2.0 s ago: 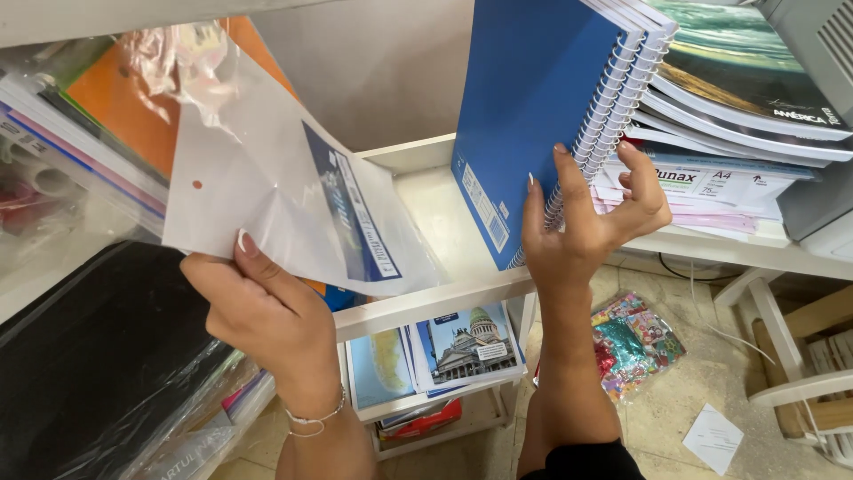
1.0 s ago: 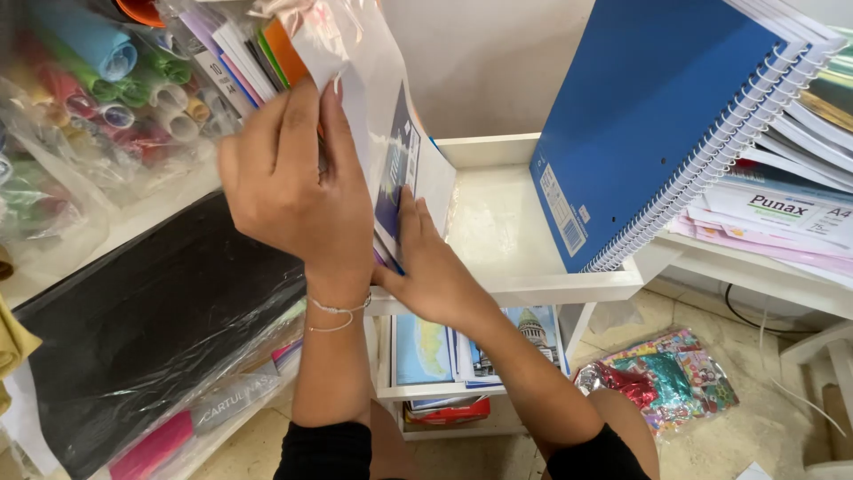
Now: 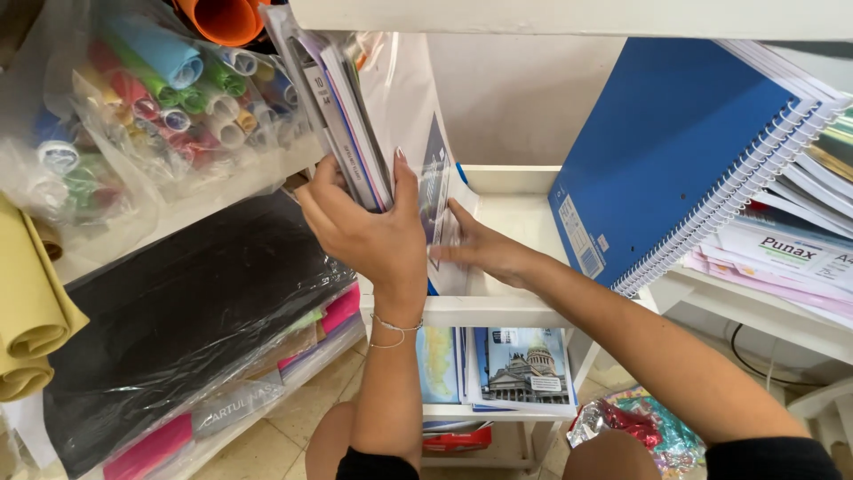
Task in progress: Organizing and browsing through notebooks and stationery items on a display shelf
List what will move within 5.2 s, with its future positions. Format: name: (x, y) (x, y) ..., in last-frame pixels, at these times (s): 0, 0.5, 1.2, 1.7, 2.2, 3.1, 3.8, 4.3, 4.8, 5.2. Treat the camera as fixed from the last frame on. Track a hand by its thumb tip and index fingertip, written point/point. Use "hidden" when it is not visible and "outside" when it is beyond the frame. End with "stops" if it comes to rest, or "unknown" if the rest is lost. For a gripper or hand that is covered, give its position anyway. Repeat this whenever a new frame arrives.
Mil28 tracing paper pack: (416, 147) (413, 143) (419, 161) (432, 170) (466, 176) (432, 280) outside hidden hidden hidden
stack of colored paper packs with orange front: (349, 127) (341, 133) (340, 138) (354, 134) (392, 141) stops
left hand: (394, 154)/(333, 160) (390, 148)/(327, 153) (393, 166)/(327, 144) (398, 170)/(395, 170) (410, 194)/(408, 201) (220, 270)/(128, 253) unknown
right hand: (431, 250)/(453, 199) (412, 214)/(443, 187) (434, 211)/(449, 212) (430, 223)/(430, 212) (439, 204)/(449, 208) (569, 213)/(556, 215) unknown

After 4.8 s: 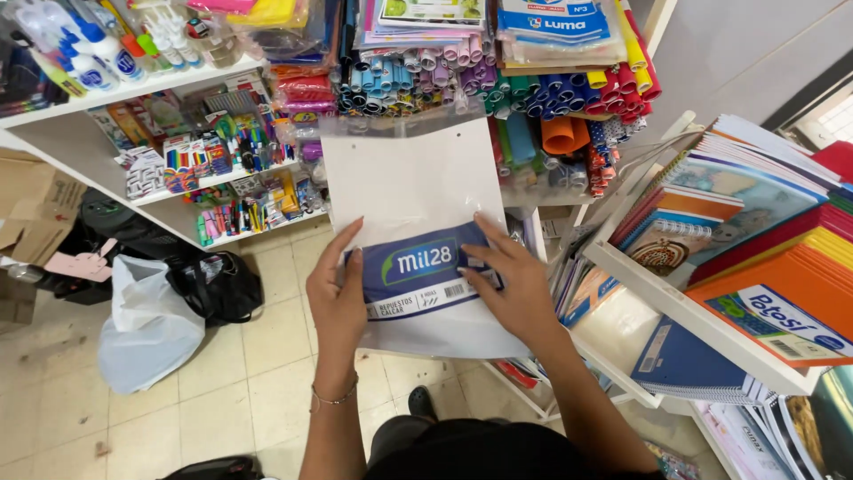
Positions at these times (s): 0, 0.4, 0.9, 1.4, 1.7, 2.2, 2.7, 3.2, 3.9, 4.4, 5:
Mil28 tracing paper pack: (420, 237) (447, 156) (516, 21) outside outside outside outside hidden hidden hidden hidden
left hand: (358, 257)/(361, 221) (411, 160)/(397, 115) outside outside (538, 5)/outside (526, 16)/outside (499, 154)/(522, 127) (568, 352)/(619, 339) outside outside outside
right hand: (464, 269)/(460, 249) (506, 168)/(501, 152) (561, 9)/outside (597, 2)/outside (593, 0)/outside (526, 41)/(531, 15) (521, 177)/(546, 156) (569, 371)/(630, 396) outside outside outside

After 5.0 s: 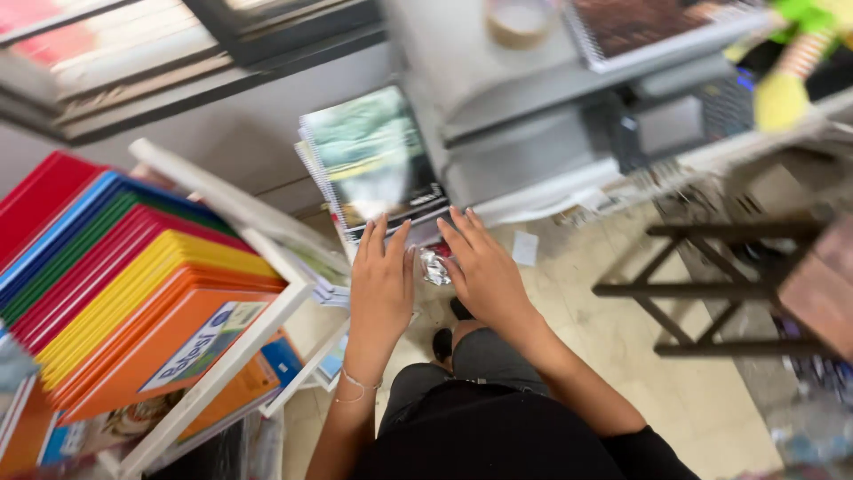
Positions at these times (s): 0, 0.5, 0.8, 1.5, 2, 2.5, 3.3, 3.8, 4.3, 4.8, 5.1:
stormy landscape spiral notebook: (373, 157) (373, 157) (372, 153) (365, 127) (388, 182) (373, 335) outside (315, 377) (319, 354) (289, 320) (267, 303)
left hand: (411, 249)/(409, 223) (365, 200)/(331, 181) (354, 192)/(324, 192) (396, 179)/(385, 168) (447, 259)/(400, 214) outside/(370, 402) outside outside (298, 479)/(296, 458) (290, 413)/(280, 408) (295, 374)/(269, 380)
right hand: (443, 261)/(438, 222) (392, 206)/(385, 179) (390, 211)/(389, 188) (360, 150)/(361, 117) (408, 190)/(404, 164) (422, 417)/(412, 399) outside (355, 473)/(363, 462) (332, 419)/(331, 406) (288, 377)/(286, 368) (291, 374)/(289, 366)

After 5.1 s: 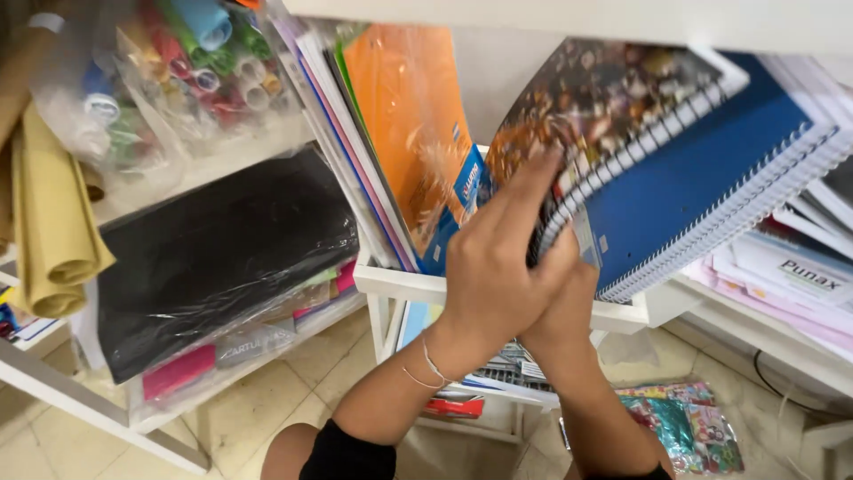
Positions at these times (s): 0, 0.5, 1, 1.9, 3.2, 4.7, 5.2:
stormy landscape spiral notebook: (593, 133) (568, 146) (568, 133) (631, 166) (674, 191) (676, 183) (666, 184)
bunch of blue spiral notebooks: (706, 187) (706, 187) (706, 187) (723, 181) (741, 215) (745, 208) (740, 204)
left hand: (562, 222)/(554, 153) (532, 193)/(532, 160) (553, 171)/(546, 139) (625, 231)/(624, 197) (641, 246)/(630, 211) (669, 280)/(641, 208) (666, 278)/(639, 207)
right hand: (470, 263)/(483, 250) (511, 263)/(510, 253) (534, 235)/(535, 217) (583, 261)/(602, 254) (615, 279)/(731, 285) (659, 294)/(677, 263) (654, 289)/(673, 259)

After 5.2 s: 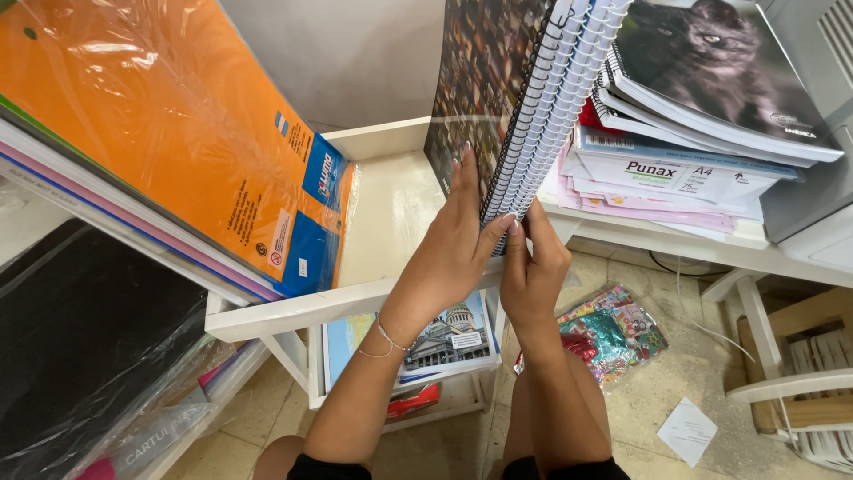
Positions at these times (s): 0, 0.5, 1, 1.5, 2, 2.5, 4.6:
cat cover spiral notebook: (720, 73) (720, 73) (720, 73) (720, 73) (691, 44) outside (519, 201)
bunch of blue spiral notebooks: (560, 107) (559, 109) (580, 66) stops
left hand: (513, 207)/(471, 140) (512, 215)/(467, 147) (558, 233)/(576, 210) (702, 69)/(699, 10) (657, 59)/(599, 4) outside (475, 376)/(461, 347)
right hand: (519, 221)/(526, 184) (515, 226)/(522, 191) (562, 225)/(580, 189) (733, 75)/(776, 33) (686, 68)/(696, 59) outside (481, 351)/(559, 288)

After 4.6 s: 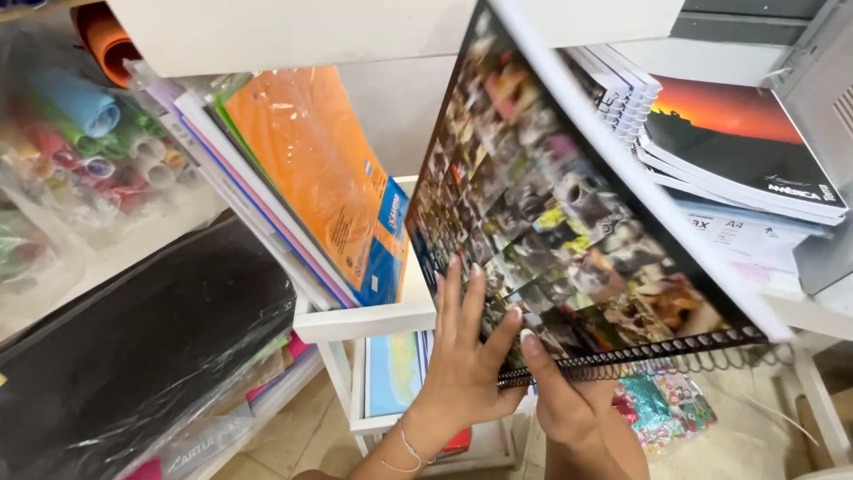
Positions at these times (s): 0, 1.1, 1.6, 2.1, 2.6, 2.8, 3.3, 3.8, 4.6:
stormy landscape spiral notebook: (593, 87) (593, 87) (593, 87) (593, 87) (593, 87) (593, 87) (593, 87) (587, 149) (580, 137)
cat cover spiral notebook: (566, 220) (524, 238) (520, 185) (501, 152) (509, 143) (516, 144) (531, 138) (539, 146) (546, 134)
bunch of blue spiral notebooks: (629, 87) (629, 87) (629, 87) (629, 87) (629, 87) (629, 87) (629, 87) (613, 150) (613, 134)
left hand: (524, 367)/(522, 318) (513, 374)/(525, 302) (510, 309)/(512, 250) (491, 261)/(495, 202) (528, 245)/(497, 187) (516, 270)/(503, 200) (521, 260)/(524, 195) (529, 267)/(532, 195) (543, 251)/(547, 194)
right hand: (531, 343)/(603, 290) (539, 304)/(562, 277) (529, 248)/(548, 235) (518, 195)/(537, 166) (505, 193)/(527, 183) (511, 204)/(535, 196) (536, 204)/(554, 210) (536, 217)/(581, 217) (543, 234)/(591, 183)

